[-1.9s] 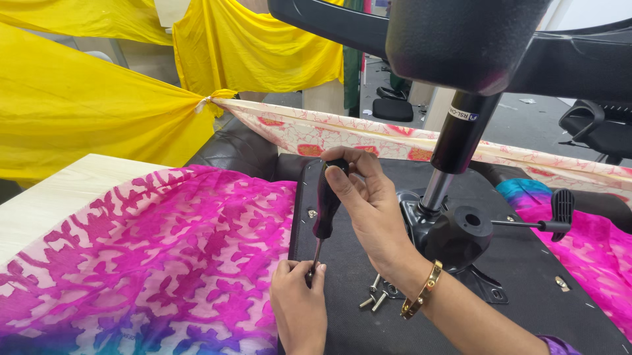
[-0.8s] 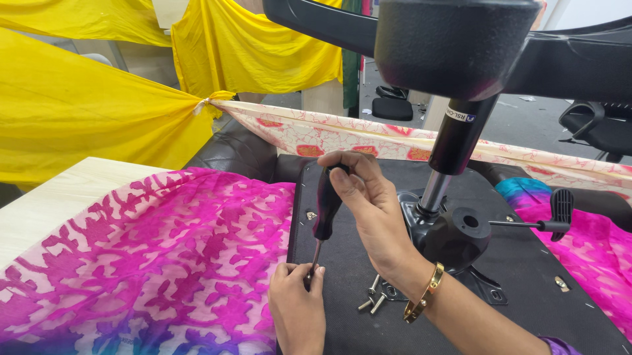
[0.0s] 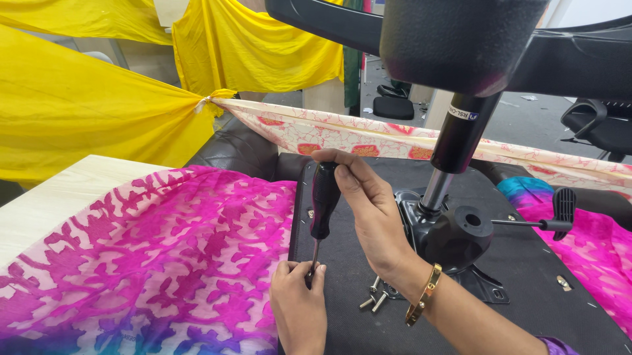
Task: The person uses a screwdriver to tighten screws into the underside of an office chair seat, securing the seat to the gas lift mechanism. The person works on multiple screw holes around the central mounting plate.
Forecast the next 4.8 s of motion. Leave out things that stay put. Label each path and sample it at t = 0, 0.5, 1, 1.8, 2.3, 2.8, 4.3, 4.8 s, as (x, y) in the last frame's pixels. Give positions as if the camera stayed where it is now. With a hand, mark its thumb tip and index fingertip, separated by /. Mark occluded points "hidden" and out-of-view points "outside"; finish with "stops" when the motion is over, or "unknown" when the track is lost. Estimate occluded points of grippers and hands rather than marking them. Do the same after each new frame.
right hand: (339, 172)/(317, 161) (345, 167)/(320, 161) (347, 166)/(326, 161) (340, 169)/(328, 164) (343, 168)/(324, 166) (328, 176)/(317, 164) (334, 172)/(322, 170) (322, 185)/(334, 178)

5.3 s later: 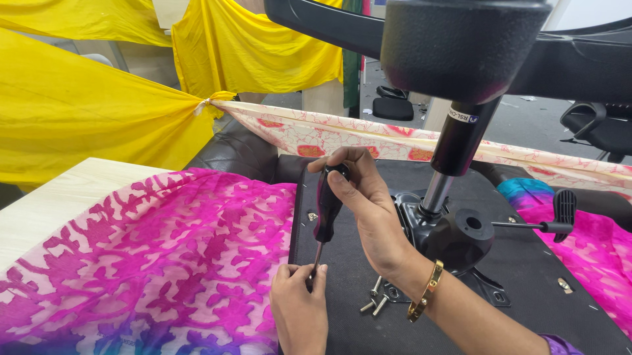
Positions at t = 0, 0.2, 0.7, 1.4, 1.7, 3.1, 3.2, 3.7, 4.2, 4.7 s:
right hand: (335, 176)/(329, 171) (332, 176)/(332, 165) (343, 166)/(327, 168) (338, 167)/(319, 170) (334, 164)/(318, 163) (323, 176)/(312, 170) (313, 184)/(324, 174) (327, 173)/(320, 158) (329, 169)/(320, 163) (338, 163)/(322, 161)

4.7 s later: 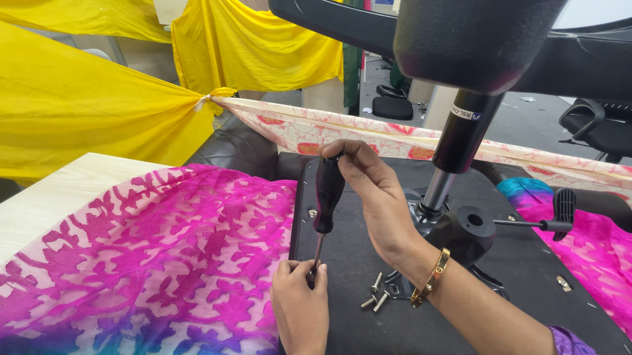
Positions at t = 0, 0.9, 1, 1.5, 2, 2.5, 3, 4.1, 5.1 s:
black-handled screwdriver: (324, 215) (341, 208) (359, 198) (384, 260) (370, 277) (365, 275) stops
left hand: (321, 265)/(314, 262) (323, 267)/(314, 263) (322, 266)/(315, 264) (318, 264)/(310, 270) (314, 262)/(306, 273) (314, 261)/(299, 270) (312, 260)/(298, 263) (321, 262)/(298, 268) (327, 264)/(301, 269)
right hand: (344, 160)/(327, 158) (343, 177)/(354, 150) (376, 163)/(386, 138) (370, 204)/(366, 188) (346, 254)/(345, 239) (339, 269)/(340, 243) stops

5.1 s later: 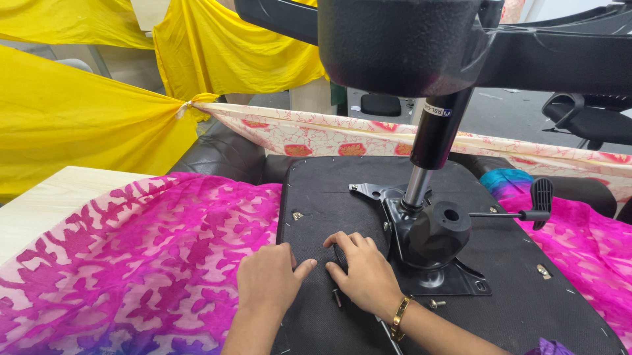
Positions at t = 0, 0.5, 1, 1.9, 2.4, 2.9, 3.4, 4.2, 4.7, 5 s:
left hand: (314, 265)/(288, 271) (308, 271)/(290, 273) (304, 260)/(287, 270) (314, 271)/(297, 257) (309, 277)/(291, 276) (309, 265)/(291, 264) (307, 273)/(293, 276) (298, 265)/(285, 273) (305, 275)/(296, 272) (305, 269)/(290, 275)

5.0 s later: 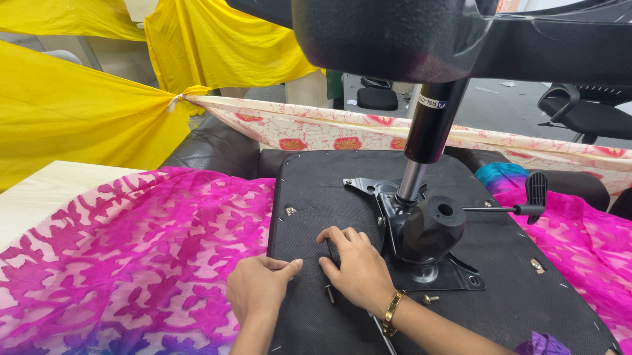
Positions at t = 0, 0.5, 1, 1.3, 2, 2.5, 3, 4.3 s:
black-handled screwdriver: (345, 268) (344, 269) (344, 269) (345, 268) (344, 268) (343, 269) (344, 269) (357, 300)
silver screw: hidden hidden (293, 273) (293, 272) (292, 271) (289, 269) hidden (324, 288)
left hand: (298, 264)/(283, 270) (299, 268)/(295, 268) (294, 264)/(287, 274) (291, 261)/(287, 276) (293, 280)/(295, 266) (291, 270)/(288, 263) (283, 262)/(278, 264) (310, 232)/(289, 211)

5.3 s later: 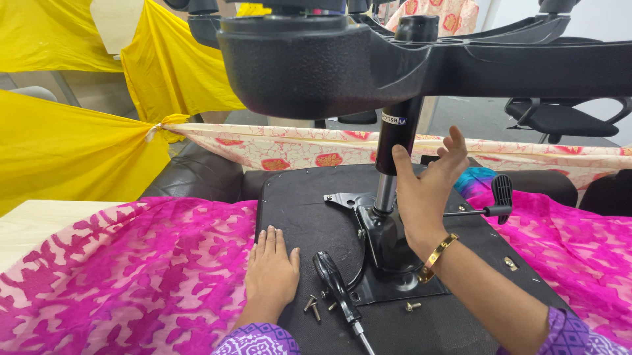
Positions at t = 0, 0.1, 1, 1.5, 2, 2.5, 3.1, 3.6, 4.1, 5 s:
black-handled screwdriver: (343, 297) (343, 297) (343, 297) (343, 297) (343, 297) (343, 297) (343, 297) (343, 297) (343, 297) (328, 216)
right hand: (394, 149)/(451, 125) (386, 138)/(437, 119) (370, 128)/(408, 114) (367, 132)/(414, 112) (369, 132)/(405, 122) (372, 143)/(409, 123) (370, 143)/(409, 123) (371, 147)/(406, 125) (343, 195)/(349, 160) (323, 194)/(328, 142)

